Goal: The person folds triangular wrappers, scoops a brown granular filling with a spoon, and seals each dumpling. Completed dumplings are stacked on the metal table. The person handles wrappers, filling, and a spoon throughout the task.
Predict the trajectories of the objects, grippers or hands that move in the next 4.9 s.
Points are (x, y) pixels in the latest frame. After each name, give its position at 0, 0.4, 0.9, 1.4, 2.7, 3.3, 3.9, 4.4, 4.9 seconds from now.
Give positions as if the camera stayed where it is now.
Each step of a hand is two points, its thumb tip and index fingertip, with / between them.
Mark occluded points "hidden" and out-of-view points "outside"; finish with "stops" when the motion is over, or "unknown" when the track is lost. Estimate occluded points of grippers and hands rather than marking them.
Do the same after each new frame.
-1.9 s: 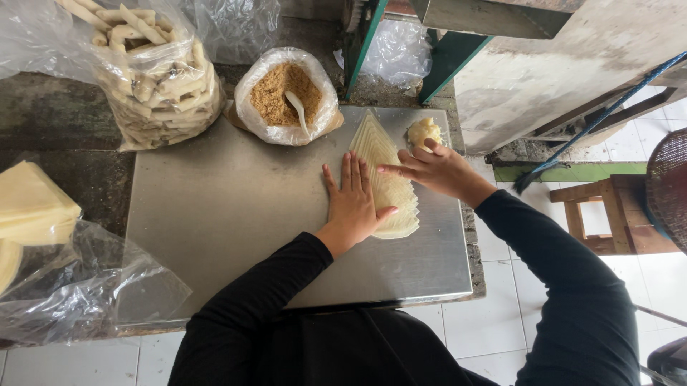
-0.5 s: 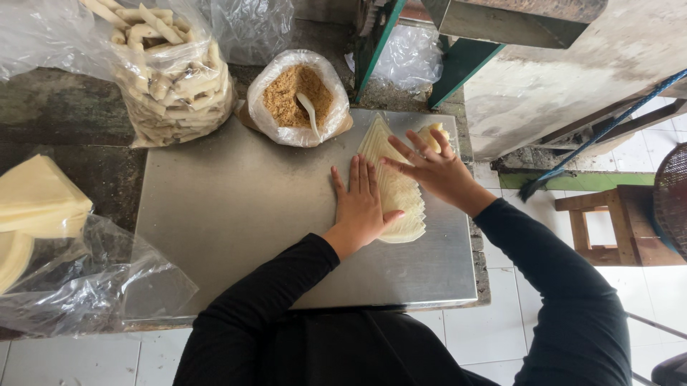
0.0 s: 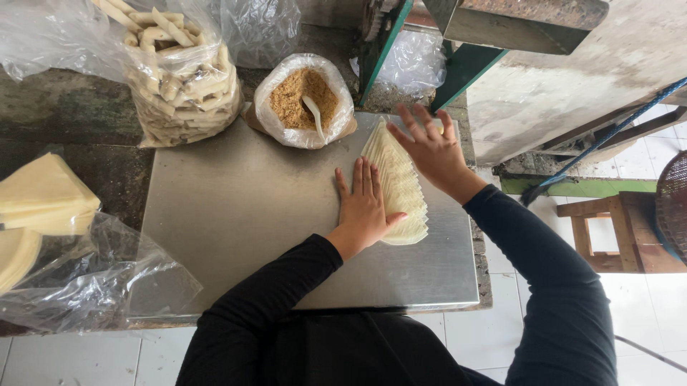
left hand: (405, 213)/(373, 166) (405, 214)/(374, 166) (405, 214)/(374, 166) (405, 214)/(373, 166) (405, 214)/(374, 165) (405, 214)/(374, 166) (410, 204)/(376, 154) (404, 196)/(374, 153) (405, 199)/(374, 156)
right hand: (417, 140)/(388, 125) (412, 159)/(382, 137) (419, 157)/(384, 148) (414, 139)/(387, 121) (487, 190)/(454, 168) (471, 181)/(442, 155) (397, 142)/(381, 127) (408, 141)/(391, 124) (404, 143)/(380, 125)

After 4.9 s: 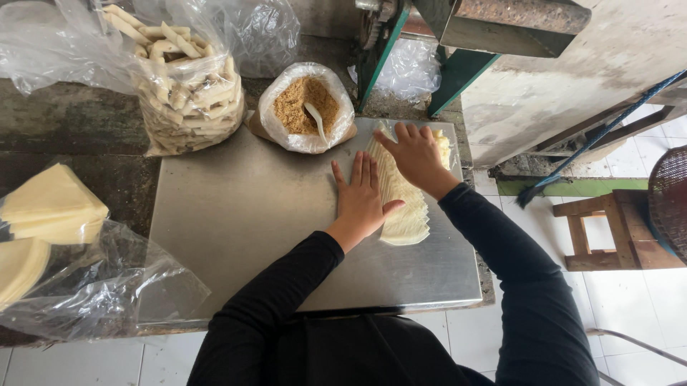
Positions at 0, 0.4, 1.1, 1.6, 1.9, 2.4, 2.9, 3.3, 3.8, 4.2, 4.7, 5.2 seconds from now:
white plastic spoon: (317, 119) (317, 119) (317, 119) (317, 119) (317, 119) (317, 119) (317, 119) (317, 119) (317, 119) (317, 119) (326, 112) (340, 115)
thin triangular wrapper: hidden hidden hidden (408, 225) (408, 225) (408, 225) (421, 195) (424, 162) (325, 174) (306, 209) (306, 209) (298, 218)
left hand: (403, 201)/(372, 160) (404, 201)/(373, 159) (402, 201)/(372, 156) (388, 239)/(386, 219) (387, 243)/(383, 224) (387, 238)/(385, 238) (399, 235)/(406, 221) (389, 241)/(396, 234) (334, 259)/(336, 248) (278, 225)/(269, 212) (295, 222)/(284, 220) (284, 230)/(277, 218)
right hand: (401, 147)/(376, 131) (403, 132)/(386, 115) (429, 152)/(410, 130) (440, 235)/(395, 231) (444, 236)/(404, 224) (437, 246)/(433, 230) (430, 190)/(429, 184) (421, 154)/(416, 147) (330, 178)/(326, 172) (319, 165)/(330, 136) (333, 102)/(327, 103) (369, 109)/(356, 111)

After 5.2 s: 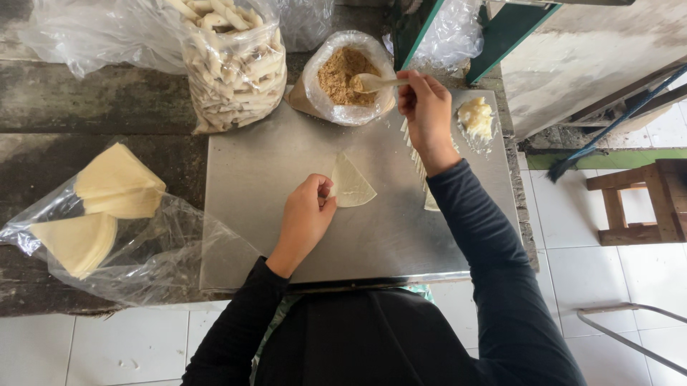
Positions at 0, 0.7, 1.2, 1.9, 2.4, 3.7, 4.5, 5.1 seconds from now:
white plastic spoon: (381, 83) (357, 186) (374, 195) (353, 82) stops
left hand: (334, 198)/(327, 186) (335, 195)/(328, 183) (339, 196)/(330, 183) (339, 196)/(336, 186) (343, 192)/(338, 189) (342, 202)/(344, 194) (346, 187)/(341, 187) (346, 189)/(340, 193)
right hand: (415, 73)/(401, 76) (382, 189)/(375, 185) (397, 216)/(386, 207) (368, 109)/(376, 75) (373, 196)/(378, 187) (358, 202)/(353, 186) (350, 189)/(358, 185) (356, 189)/(360, 187)

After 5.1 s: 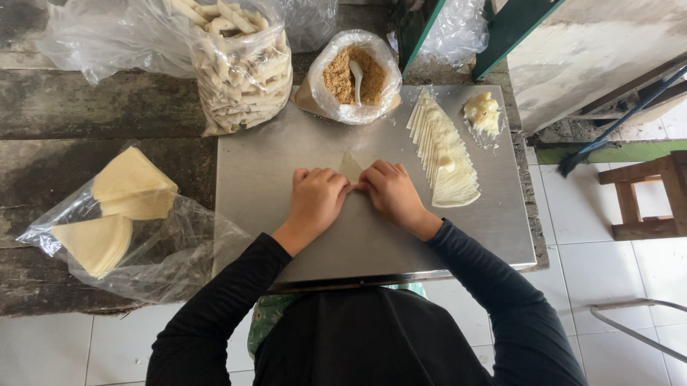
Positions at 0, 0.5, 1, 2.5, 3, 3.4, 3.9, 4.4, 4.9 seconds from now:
thin triangular wrapper: (352, 176) (351, 177) (352, 174) (348, 159) hidden hidden hidden hidden hidden
left hand: (350, 186)/(345, 189) (351, 190)/(344, 188) (350, 176)/(345, 178) (341, 160)/(345, 159) outside (443, 174)/(443, 173) (435, 171)/(443, 164) (438, 181)/(444, 172) (446, 183)/(443, 178)
right hand: (360, 185)/(365, 183) (360, 190)/(365, 180) (359, 177)/(364, 171) (409, 166)/(408, 160) (476, 181)/(476, 175) (457, 199)/(460, 190) (456, 198)/(457, 193) (454, 203)/(455, 194) (455, 189)/(458, 183)

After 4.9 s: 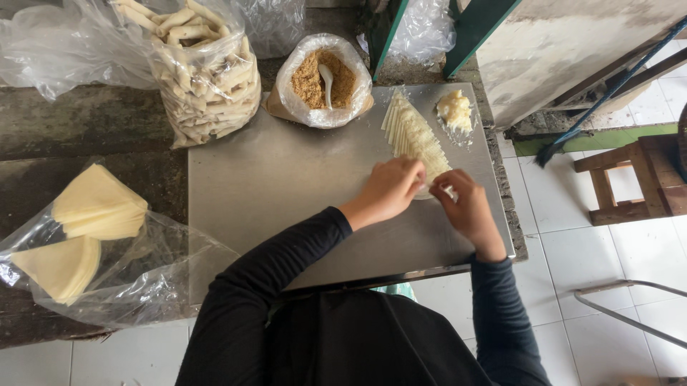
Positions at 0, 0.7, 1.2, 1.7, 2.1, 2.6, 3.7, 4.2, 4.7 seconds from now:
white plastic spoon: (327, 84) (327, 84) (322, 82) (327, 69) (349, 80) (368, 132) (378, 172) (321, 83) (321, 83)
thin triangular wrapper: (428, 183) (324, 168) (328, 176) stops
left hand: (422, 184)/(418, 179) (309, 172)/(292, 177) (325, 189)/(312, 185) (322, 185)/(315, 178) (319, 187)/(315, 177) (319, 185)/(315, 174) (322, 181)/(317, 171) (323, 187)/(320, 180) (329, 187)/(325, 185)
right hand: (431, 189)/(433, 183) (338, 189)/(333, 179) (321, 108)/(321, 92) (326, 68)/(322, 62) (363, 65)/(352, 69) (399, 121)/(385, 125) (391, 183)/(385, 176) (348, 127)/(358, 105) (357, 186)/(364, 182)

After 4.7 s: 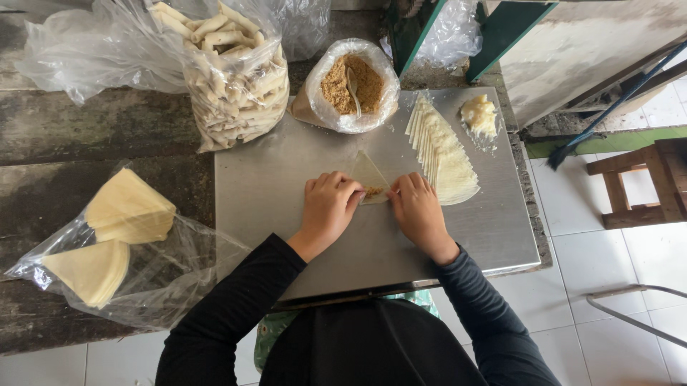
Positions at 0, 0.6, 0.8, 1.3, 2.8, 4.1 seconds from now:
left hand: (363, 194)/(360, 192) (364, 196)/(361, 194) (365, 205)/(362, 195) (365, 207)/(361, 194) (364, 187)/(351, 186) (361, 174)/(356, 171)
right hand: (389, 193)/(395, 189) (378, 196)/(384, 184) (373, 201)/(372, 187) (373, 193)/(370, 188) (368, 184)/(378, 182) (370, 175)/(372, 168)

